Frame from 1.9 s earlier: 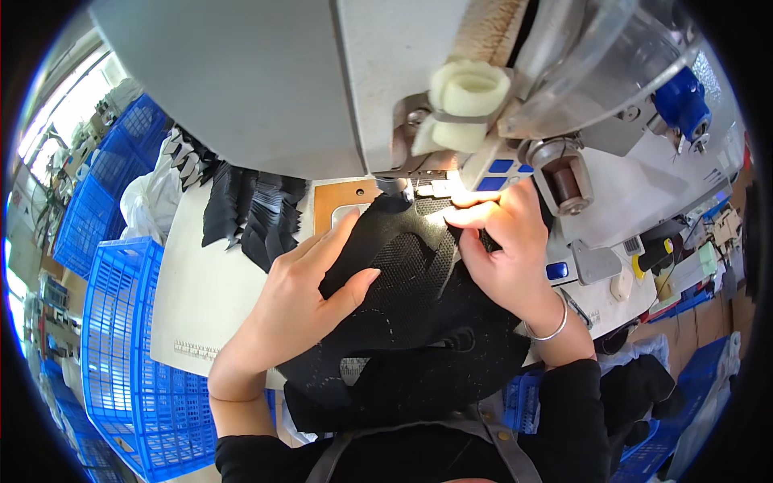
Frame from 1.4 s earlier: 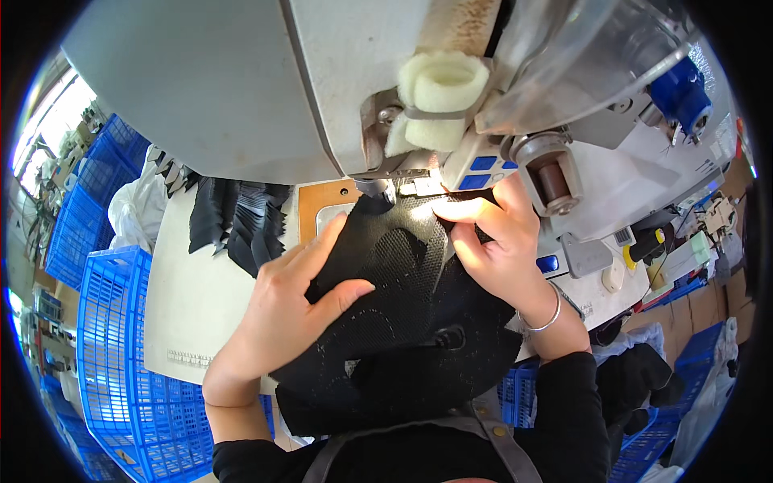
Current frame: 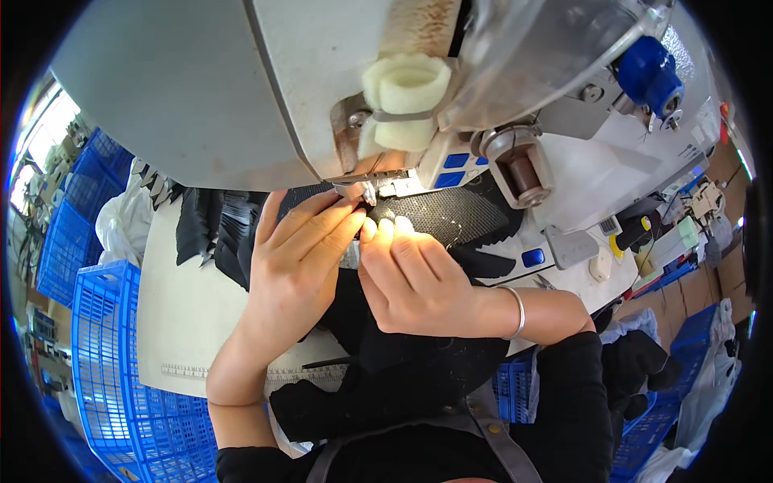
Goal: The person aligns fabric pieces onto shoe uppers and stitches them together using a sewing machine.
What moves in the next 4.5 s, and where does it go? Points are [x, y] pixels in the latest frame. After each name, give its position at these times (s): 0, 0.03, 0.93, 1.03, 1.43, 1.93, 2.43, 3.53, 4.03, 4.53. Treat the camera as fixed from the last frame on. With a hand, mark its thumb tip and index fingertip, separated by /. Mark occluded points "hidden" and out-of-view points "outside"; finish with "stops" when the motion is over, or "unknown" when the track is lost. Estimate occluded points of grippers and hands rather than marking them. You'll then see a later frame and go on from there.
black mesh shoe upper: [429, 215] [428, 215] [393, 228] [402, 222] [393, 218] [367, 264] [362, 254] [393, 239] [409, 231] [415, 227]
black leather overlay piece: hidden hidden hidden hidden hidden hidden hidden [308, 275] [373, 274] [362, 254]
left hand: [331, 245]/[352, 216] [329, 243]/[351, 215] [355, 236]/[375, 215] [358, 238]/[374, 216] [344, 227]/[357, 208] [318, 247]/[335, 234] [237, 291]/[237, 259] [291, 276]/[274, 256] [369, 288]/[381, 261] [376, 268]/[341, 201]
right hand: [378, 263]/[382, 240] [374, 265]/[381, 243] [416, 266]/[407, 261] [405, 269]/[408, 270] [395, 259]/[390, 251] [417, 255]/[404, 243] [442, 242]/[409, 212] [398, 328]/[390, 305] [384, 306]/[381, 306] [396, 284]/[398, 316]

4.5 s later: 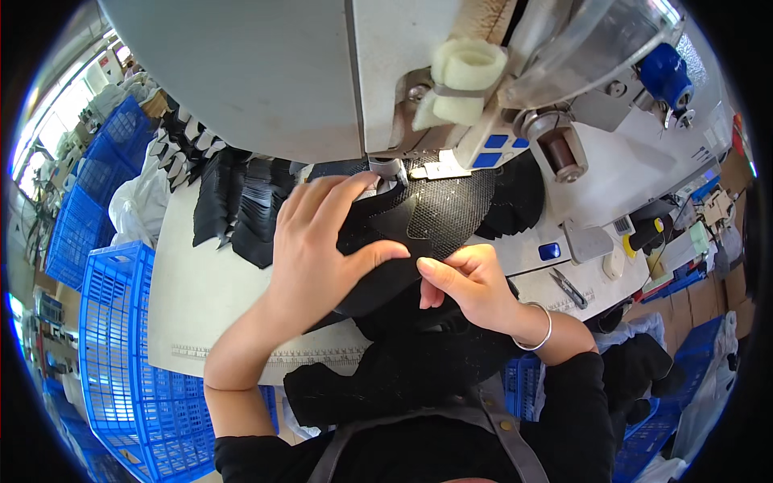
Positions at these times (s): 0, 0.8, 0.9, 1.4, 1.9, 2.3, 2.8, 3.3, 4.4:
black mesh shoe upper: [441, 211] [434, 216] [436, 216] [434, 207] [380, 236] [362, 235] [374, 195] [417, 199] [352, 181]
black leather overlay piece: [389, 235] [373, 267] [377, 268] [406, 254] [418, 228] [405, 222] [420, 196] [403, 195] hidden
left hand: [403, 250]/[371, 181] [401, 207]/[389, 221] [398, 209]/[387, 220] [397, 198]/[406, 207] [406, 195]/[401, 190] [388, 189]/[366, 182] [395, 246]/[410, 212] [373, 209]/[389, 203] [370, 214]/[382, 198]
right hand: [421, 266]/[420, 300] [405, 269]/[393, 300] [409, 268]/[394, 297] [436, 241]/[433, 271] [443, 204]/[451, 239] [434, 206]/[435, 237] [442, 242]/[440, 239] [460, 225]/[440, 210] [493, 168]/[494, 144]

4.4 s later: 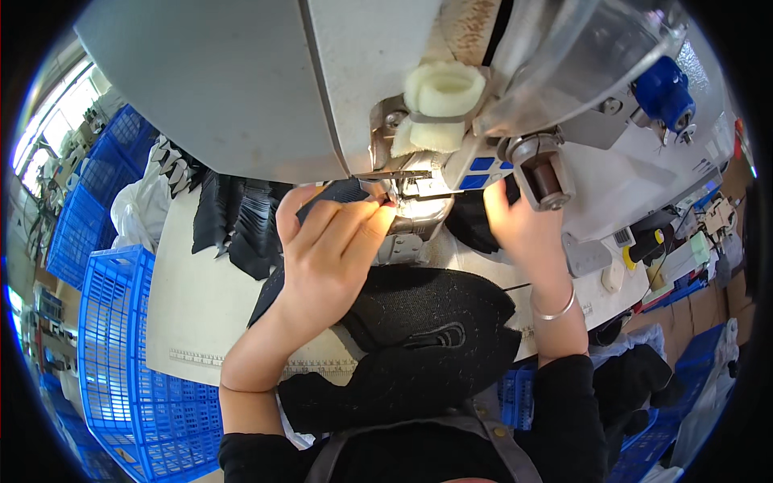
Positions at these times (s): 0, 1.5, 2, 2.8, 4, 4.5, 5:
black mesh shoe upper: [423, 338] [393, 343] [406, 367] [399, 303] [400, 309] [389, 312] [404, 290]
black leather overlay piece: hidden [196, 247] [393, 291] [385, 226] [362, 192] [388, 225] [401, 222]
left hand: [368, 229]/[379, 213] [190, 252]/[189, 244] [375, 273]/[374, 251] [372, 190]/[367, 171] [368, 257]/[381, 229] [368, 284]/[348, 207] [382, 297]/[351, 216]
right hand: [494, 183]/[496, 158] [473, 291]/[480, 270] [432, 279]/[434, 264] [439, 209]/[461, 238] [417, 278]/[415, 231] [461, 233]/[448, 224] [464, 222]/[453, 212]

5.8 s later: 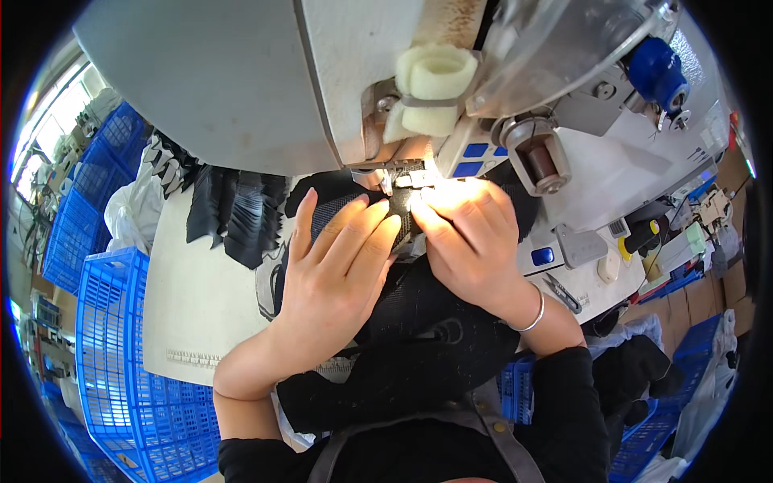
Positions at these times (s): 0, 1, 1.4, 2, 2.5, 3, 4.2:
black mesh shoe upper: [399, 248] [433, 222] [415, 232] [414, 219] [410, 244] [368, 239] [393, 243]
left hand: [377, 260]/[387, 225] [355, 209]/[358, 195] [367, 222]/[387, 204] [361, 210]/[378, 203] [351, 232]/[351, 213] [305, 196]/[311, 184] [361, 216]/[347, 225]
right hand: [432, 224]/[423, 207] [373, 232]/[375, 207] [487, 269]/[451, 242] [397, 261]/[410, 265] [439, 233]/[423, 207] [417, 238]/[417, 232] [489, 144]/[459, 176]

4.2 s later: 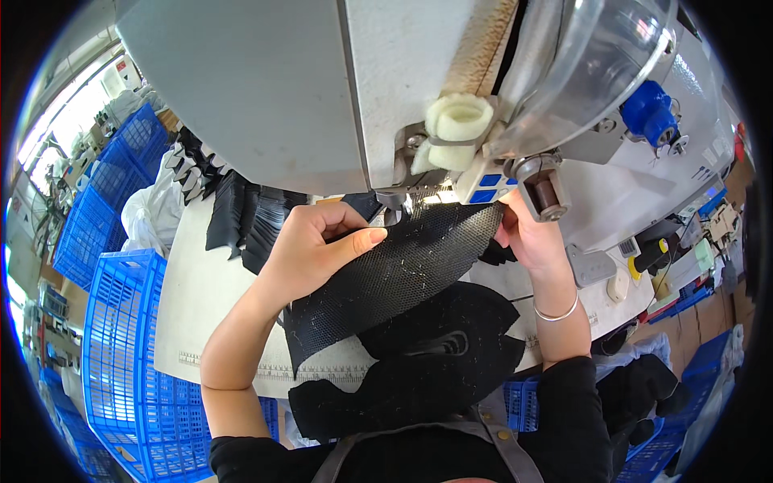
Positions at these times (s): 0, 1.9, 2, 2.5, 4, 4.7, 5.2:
black mesh shoe upper: [411, 260] [399, 248] [399, 248] [442, 238] [441, 237] [381, 266] [387, 226]
black leather overlay piece: hidden [260, 231] [346, 287] [401, 250] [401, 280] [416, 254] [421, 227]
left hand: [382, 233]/[368, 240] [250, 253]/[244, 241] [325, 284]/[337, 259] [386, 274]/[408, 257] [403, 222]/[404, 246] [413, 222]/[405, 213] [408, 285]/[413, 253]
right hand: [504, 168]/[475, 198] [458, 331]/[451, 317] [434, 328]/[427, 310] [414, 295]/[416, 298] [430, 270]/[428, 301] [442, 231]/[449, 262] [431, 239]/[430, 266]

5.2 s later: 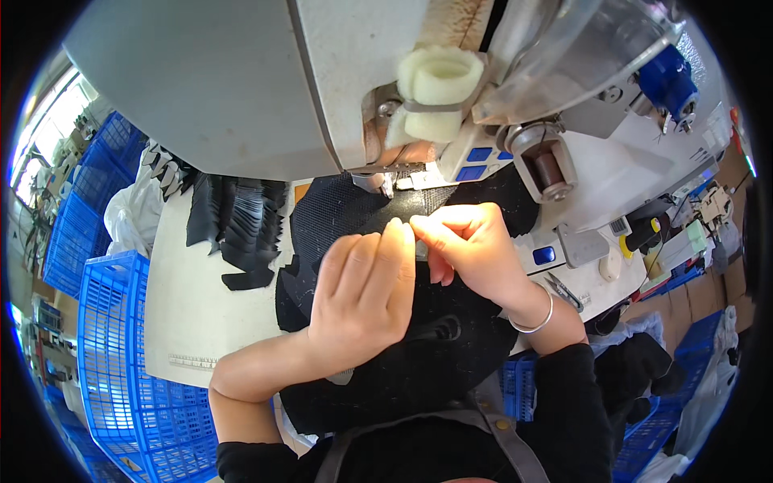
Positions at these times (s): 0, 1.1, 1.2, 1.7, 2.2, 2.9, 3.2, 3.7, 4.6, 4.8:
black mesh shoe upper: [368, 211] [413, 207] [397, 207] [336, 192] hidden hidden hidden hidden hidden hidden
black mesh shoe upper: [429, 338] [429, 338] [429, 338] [429, 338] [429, 338] [429, 338] [396, 341] [408, 355] [400, 307] [396, 298]
black leather overlay piece: [405, 211] [383, 207] [373, 203] hidden hidden hidden hidden hidden hidden hidden
black leather overlay piece: hidden hidden hidden hidden hidden [205, 275] [197, 278] [395, 283] [372, 226] [375, 224]
left hand: [393, 274]/[396, 240] [349, 203]/[366, 204] [346, 213]/[355, 202] [363, 229]/[373, 207] [295, 178]/[297, 170] [209, 283]/[199, 263] [199, 284]/[192, 276] [376, 277]/[366, 256] [372, 202]/[365, 185] [369, 193]/[364, 178]
right hand: [415, 225]/[415, 253] [428, 244]/[418, 230] [433, 236]/[422, 224] [468, 206]/[467, 182] [489, 156]/[489, 138] [453, 316]/[450, 260] [461, 312]/[460, 254] [432, 277]/[428, 264] [437, 201]/[440, 225] [435, 207]/[433, 184]

